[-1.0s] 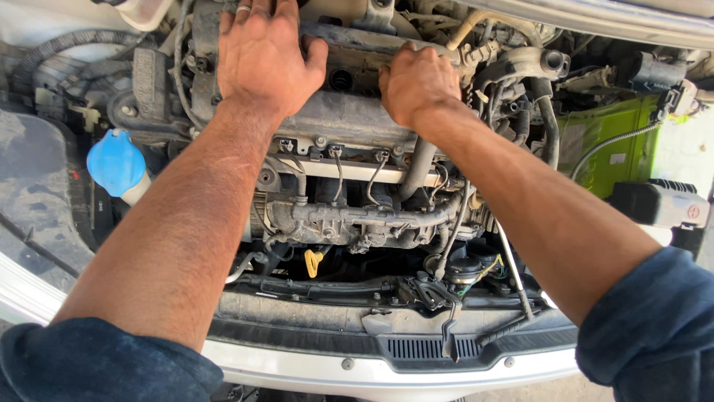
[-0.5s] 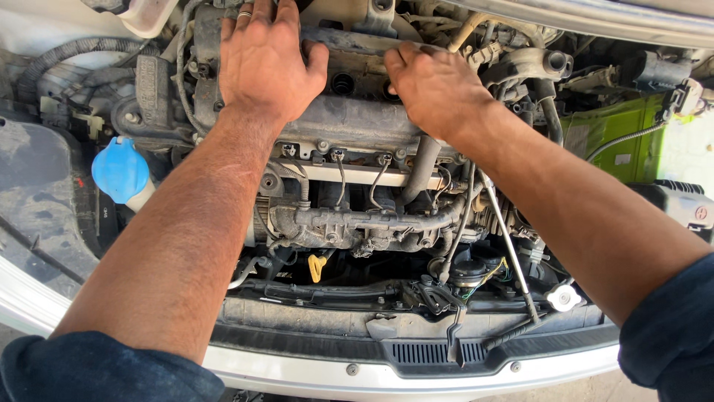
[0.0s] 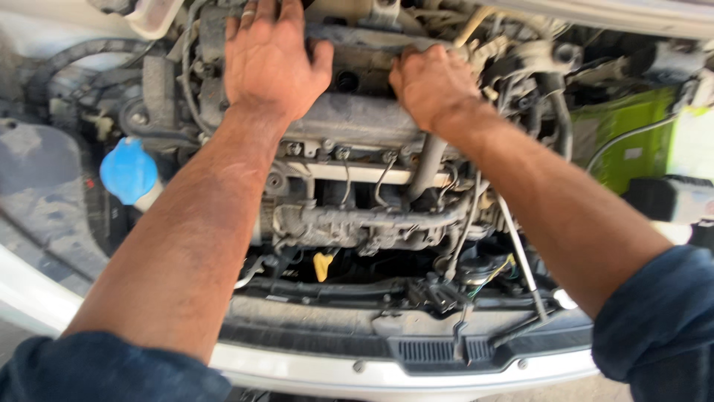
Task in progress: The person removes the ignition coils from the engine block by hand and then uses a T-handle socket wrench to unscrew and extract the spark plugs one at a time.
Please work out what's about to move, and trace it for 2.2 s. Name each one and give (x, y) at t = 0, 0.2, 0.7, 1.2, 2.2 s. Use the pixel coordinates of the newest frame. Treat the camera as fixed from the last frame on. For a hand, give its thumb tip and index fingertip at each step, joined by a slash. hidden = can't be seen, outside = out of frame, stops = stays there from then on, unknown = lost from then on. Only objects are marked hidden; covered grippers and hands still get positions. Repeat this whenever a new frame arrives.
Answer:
metal T-handle socket wrench: hidden hidden hidden (490, 59) (479, 69)
right hand: (395, 71)/(408, 95) (393, 65)/(409, 86) (402, 62)/(418, 60) (500, 53)/(519, 48) (495, 76)/(483, 55)

